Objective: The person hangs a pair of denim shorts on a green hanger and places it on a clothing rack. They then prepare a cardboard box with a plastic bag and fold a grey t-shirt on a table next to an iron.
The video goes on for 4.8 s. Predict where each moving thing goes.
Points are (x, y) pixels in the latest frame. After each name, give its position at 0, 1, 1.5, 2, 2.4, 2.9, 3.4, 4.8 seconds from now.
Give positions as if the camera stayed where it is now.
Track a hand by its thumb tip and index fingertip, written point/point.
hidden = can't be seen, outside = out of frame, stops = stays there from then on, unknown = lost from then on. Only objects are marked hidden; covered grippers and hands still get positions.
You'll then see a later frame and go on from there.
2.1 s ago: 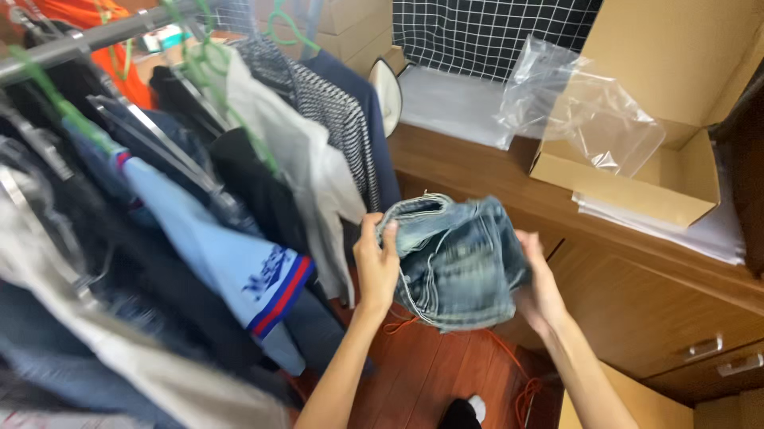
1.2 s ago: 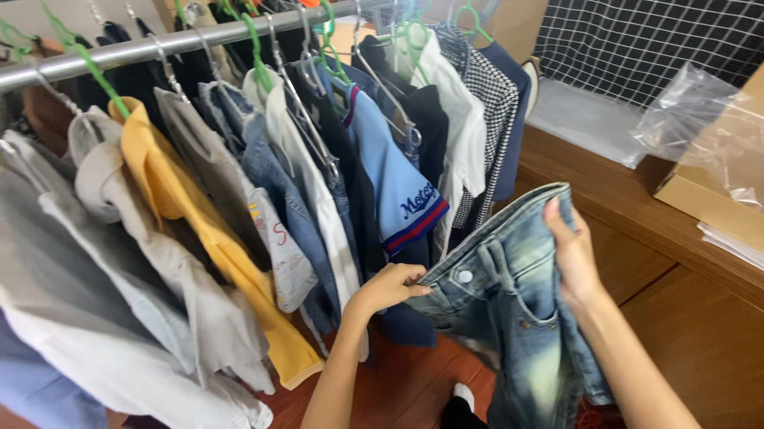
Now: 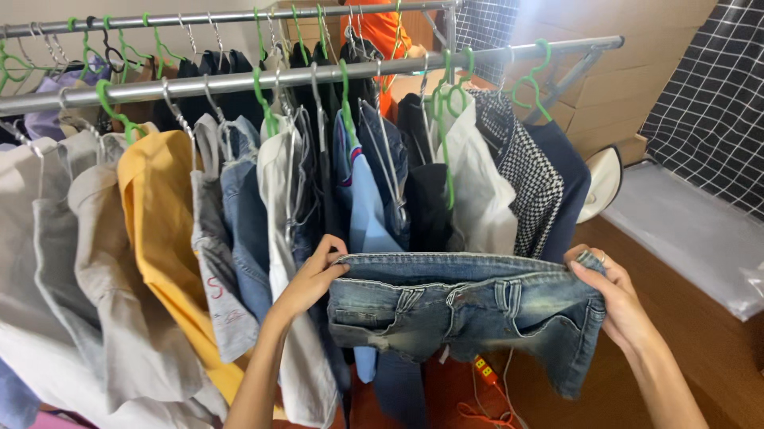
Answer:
denim shorts: (466, 312) (439, 279) (411, 290) (408, 286) (429, 286) (456, 320) (519, 334) (488, 328)
green plastic hanger: (445, 137) (445, 137) (445, 137) (445, 121) (468, 125) (542, 200) (579, 246) (533, 254)
left hand: (346, 270)/(344, 262) (373, 263)/(357, 259) (344, 276)/(332, 271) (354, 267)/(339, 263) (361, 257)/(346, 246) (486, 240)/(479, 243) (553, 237)/(534, 248) (457, 278)/(446, 244)
right hand: (571, 264)/(569, 260) (490, 205)/(496, 190) (467, 197)/(464, 196) (455, 181)/(456, 183) (493, 192)/(493, 189) (600, 275)/(586, 251) (623, 313)/(624, 329) (533, 281)/(540, 281)

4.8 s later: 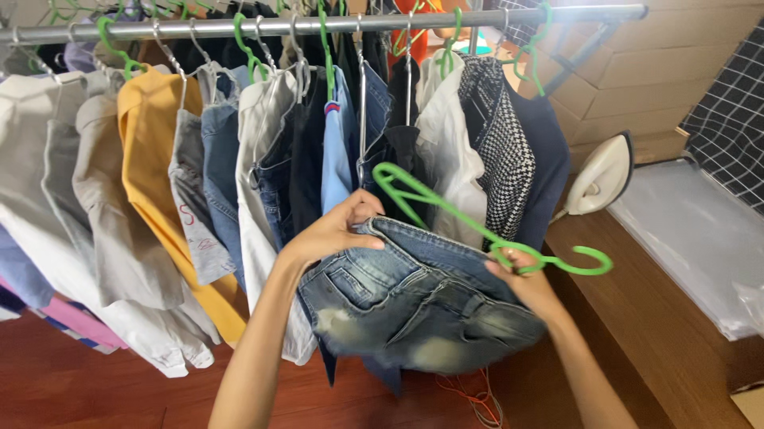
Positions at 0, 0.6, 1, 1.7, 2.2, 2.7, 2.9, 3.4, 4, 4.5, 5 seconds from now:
denim shorts: (418, 300) (459, 303) (444, 283) (423, 277) (431, 272) (429, 281) (432, 282) (449, 315) (483, 310) (473, 307) (471, 284)
green plastic hanger: (489, 238) (507, 228) (486, 232) (471, 226) (481, 224) (470, 219) (472, 213) (470, 219) (476, 212) (499, 195) (518, 206)
left hand: (387, 247)/(384, 214) (393, 234)/(385, 226) (390, 217)/(374, 199) (373, 202)/(360, 189) (352, 197)/(353, 195) (343, 196)/(339, 195) (343, 197)/(325, 187) (383, 220)/(351, 225) (384, 206)/(364, 204) (405, 268)/(407, 249) (403, 217)/(395, 213)
right hand: (482, 264)/(489, 266) (498, 257)/(521, 265) (502, 239)/(508, 263) (484, 235)/(495, 260) (496, 229)/(513, 252) (500, 216)/(507, 254) (502, 212)/(508, 247) (493, 213)/(501, 245) (484, 225)/(501, 237) (503, 204)/(519, 222) (526, 218)/(537, 234)

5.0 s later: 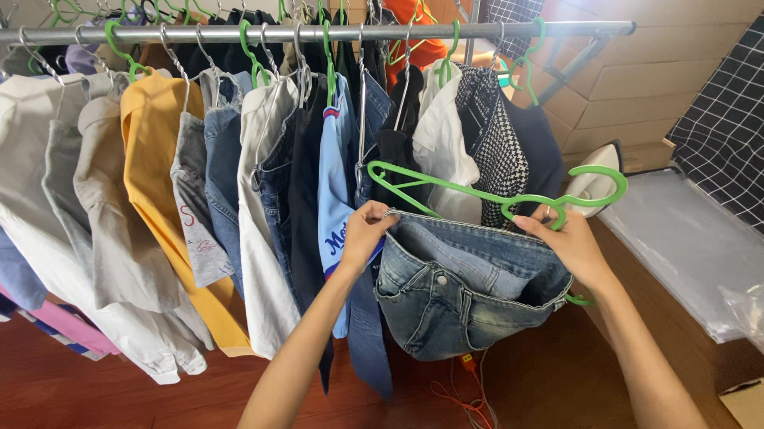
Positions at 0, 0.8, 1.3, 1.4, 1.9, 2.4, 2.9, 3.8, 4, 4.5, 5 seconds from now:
denim shorts: (466, 284) (465, 274) (465, 275) (465, 274) (467, 274) (459, 276) (459, 276) (458, 283) (446, 279) (441, 266) (440, 266)
green plastic hanger: (511, 207) (509, 217) (513, 210) (509, 217) (512, 218) (508, 219) (506, 216) (503, 209) (500, 201) (485, 177) (480, 167)
left hand: (400, 218)/(392, 215) (380, 193)/(389, 179) (384, 199)/(385, 177) (385, 198)/(388, 180) (384, 200)/(384, 191) (376, 195)/(378, 198) (378, 184)/(378, 189) (376, 182)/(378, 192) (372, 169)/(372, 181) (356, 172)/(357, 184) (345, 176)/(349, 192)
right hand: (518, 219)/(529, 234) (522, 229)/(527, 245) (522, 224)/(527, 239) (519, 228)/(525, 243) (526, 229)/(534, 245) (522, 233)/(529, 251) (523, 228)/(531, 244) (517, 223)/(525, 234) (515, 238)/(513, 228) (524, 247)/(567, 217) (528, 237)/(530, 255)

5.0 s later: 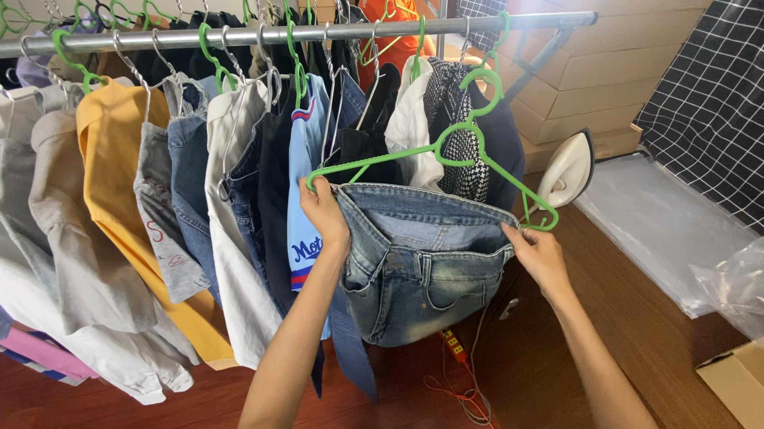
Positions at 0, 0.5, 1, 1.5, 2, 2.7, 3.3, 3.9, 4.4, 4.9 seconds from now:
denim shorts: (420, 262) (426, 262) (409, 260) (423, 262) (431, 257) (440, 258) (442, 260) (442, 259) (436, 257) (433, 254)
green plastic hanger: (454, 161) (449, 148) (411, 142) (432, 158) (448, 165) (473, 170) (482, 174) (478, 164) (465, 159) (453, 151)
left hand: (319, 177)/(323, 194) (324, 187)/(328, 201) (289, 190)/(295, 202) (302, 189)/(305, 202) (308, 190)/(313, 203) (323, 187)/(332, 197) (328, 189)/(335, 198) (318, 190)/(323, 200) (308, 192)/(315, 202) (299, 190)/(305, 201)
right hand: (505, 228)/(509, 245) (507, 209)/(510, 223) (522, 241)/(523, 225) (541, 226)/(541, 217) (551, 223)/(565, 213) (559, 234)/(567, 218) (552, 220)/(551, 221) (564, 210)/(587, 217) (559, 207)/(568, 204) (565, 199)/(563, 203)

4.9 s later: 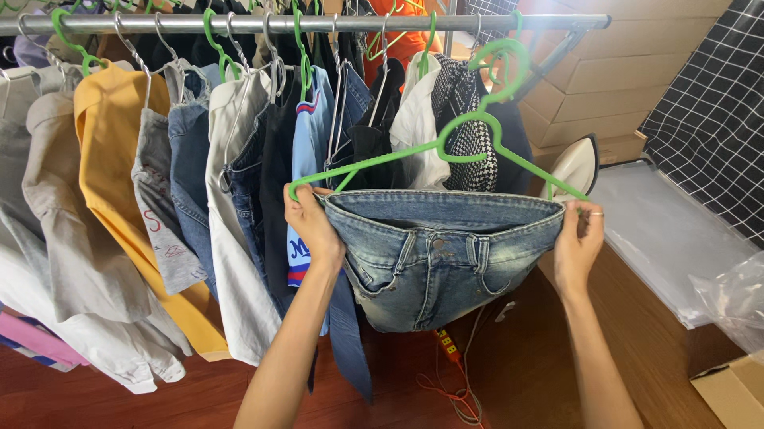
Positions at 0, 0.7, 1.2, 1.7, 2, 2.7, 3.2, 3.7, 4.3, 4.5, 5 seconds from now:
denim shorts: (438, 256) (427, 265) (425, 266) (444, 287) (454, 289) (459, 318) (482, 314) (506, 317) (440, 311) (404, 316) (366, 313)
green plastic hanger: (463, 153) (453, 160) (447, 163) (474, 199) (494, 211) (494, 215) (517, 222) (541, 223) (481, 232) (429, 244) (370, 216)
white short-sleeved shirt: (418, 131) (418, 131) (418, 131) (418, 131) (418, 131) (418, 131) (418, 131) (418, 131) (418, 131) (418, 131) (429, 177)
left hand: (304, 185)/(310, 197) (297, 183)/(303, 191) (295, 180)/(300, 189) (328, 190)/(333, 200) (350, 193)/(357, 208) (377, 233)/(366, 223) (407, 289)/(406, 256) (422, 252)/(413, 227) (500, 228)/(481, 215) (451, 223)/(443, 209) (377, 179)/(376, 191)
right hand: (574, 205)/(572, 209) (536, 223)/(551, 226) (565, 207)/(567, 218) (498, 208)/(501, 223) (514, 200)/(507, 201) (519, 193)/(510, 209) (549, 197)/(538, 215) (561, 210)/(550, 222) (482, 198)/(469, 185) (473, 211)/(459, 186) (422, 170)/(423, 150)

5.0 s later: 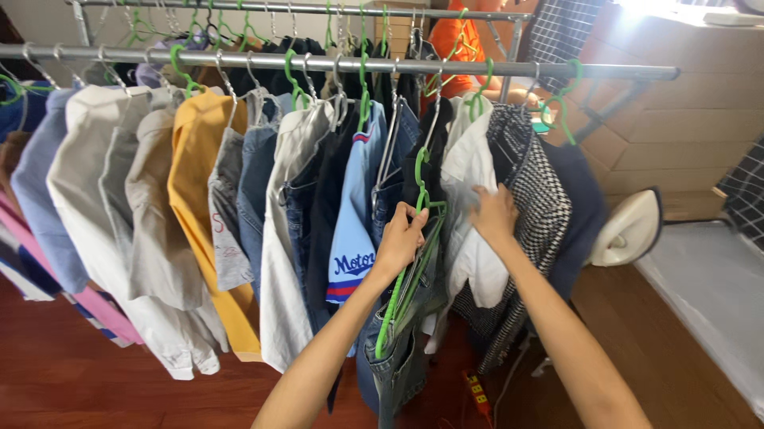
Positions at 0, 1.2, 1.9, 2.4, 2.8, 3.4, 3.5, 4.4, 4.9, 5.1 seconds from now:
denim shorts: (396, 340) (473, 250) (469, 233) (457, 236) (475, 222) (475, 222) (475, 222) hidden hidden hidden
green plastic hanger: (412, 244) (481, 160) (478, 139) (458, 143) (472, 160) (472, 160) (472, 160) hidden hidden hidden
white short-sleeved shirt: (474, 214) (517, 201) (520, 195) (503, 211) (513, 198) (513, 198) (513, 198) hidden hidden hidden
left hand: (423, 211)/(421, 221) (482, 122)/(478, 127) (483, 106)/(477, 108) (462, 126)/(457, 127) (553, 156)/(551, 151) (761, 393)/outside outside outside outside outside
right hand: (470, 206)/(473, 187) (492, 168)/(498, 137) (515, 160)/(515, 143) (503, 162)/(498, 152) (600, 180)/(599, 175) outside outside outside outside outside

